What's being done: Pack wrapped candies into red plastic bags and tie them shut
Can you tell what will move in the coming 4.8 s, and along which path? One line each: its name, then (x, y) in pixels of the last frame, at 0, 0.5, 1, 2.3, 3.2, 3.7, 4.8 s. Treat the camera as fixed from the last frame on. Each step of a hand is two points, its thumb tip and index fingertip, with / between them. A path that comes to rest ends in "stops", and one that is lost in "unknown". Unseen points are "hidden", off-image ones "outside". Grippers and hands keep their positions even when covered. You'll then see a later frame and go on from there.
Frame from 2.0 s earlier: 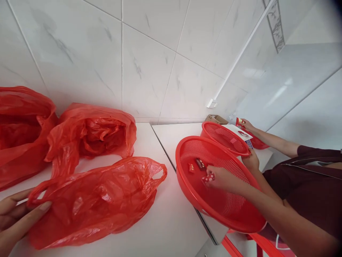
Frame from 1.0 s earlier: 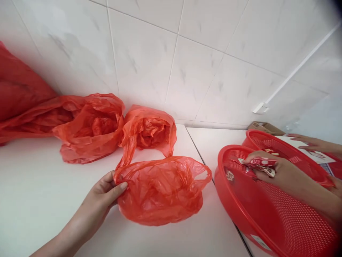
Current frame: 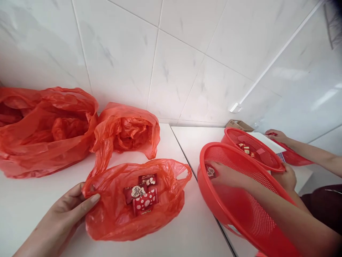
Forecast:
red plastic bag: (136, 200) (141, 208) (148, 221) hidden hidden hidden (118, 233)
small wrapped candy: (211, 171) (216, 159) (145, 193) hidden hidden hidden hidden
right hand: (210, 180)/(205, 169) (216, 161)/(223, 166) (170, 187)/(159, 171) (203, 103)/(203, 81) (110, 155)/(118, 165) (127, 167)/(116, 162) (142, 154)/(141, 157)

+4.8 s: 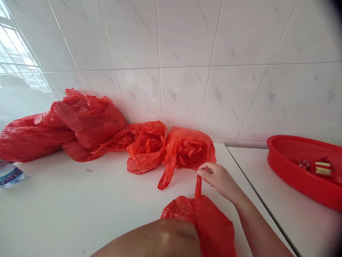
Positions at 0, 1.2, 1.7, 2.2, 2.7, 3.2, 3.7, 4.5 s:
red plastic bag: (203, 225) (50, 199) (50, 199) (50, 199) (50, 199) (50, 199) hidden hidden
red plastic bag: hidden hidden (186, 155) (209, 226) (226, 184) (236, 181) (233, 200) (231, 221)
right hand: (200, 171)/(199, 174) (188, 158)/(189, 146) (193, 156)/(188, 146) (232, 211)/(240, 223) (253, 200)/(245, 196) (262, 201)/(263, 214) (267, 208)/(265, 214) unknown

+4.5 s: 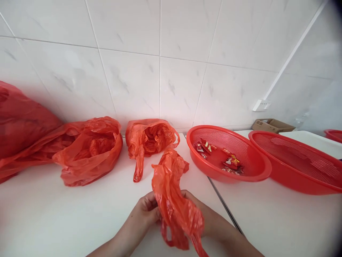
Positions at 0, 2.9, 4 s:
red plastic bag: (175, 203) (183, 208) (162, 217)
left hand: (171, 208)/(169, 210) (138, 190)/(136, 191) unknown

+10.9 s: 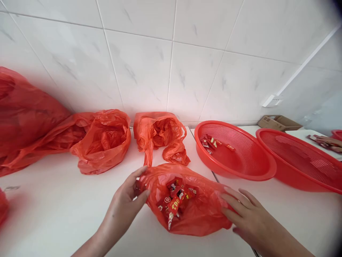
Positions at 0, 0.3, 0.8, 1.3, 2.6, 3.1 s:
red plastic bag: (184, 201) (197, 185) (181, 189) (174, 190) (168, 201) (173, 197)
handful of red and gold wrapped candies: (177, 198) (175, 180) (172, 188) (169, 199) hidden hidden
left hand: (148, 187)/(146, 167) (134, 156)/(124, 133) (109, 147)/(91, 130) (137, 162)/(133, 144) (165, 175)/(165, 179) (155, 202)/(153, 213)
right hand: (231, 221)/(221, 214) (275, 191)/(257, 178) (250, 166)/(245, 159) (223, 152)/(213, 148) (179, 172)/(169, 162) (189, 166)/(187, 164)

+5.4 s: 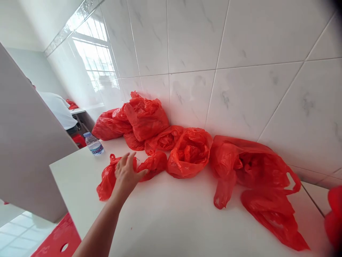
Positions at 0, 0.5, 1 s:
small crumpled red plastic bag: (273, 214) (273, 214) (263, 210)

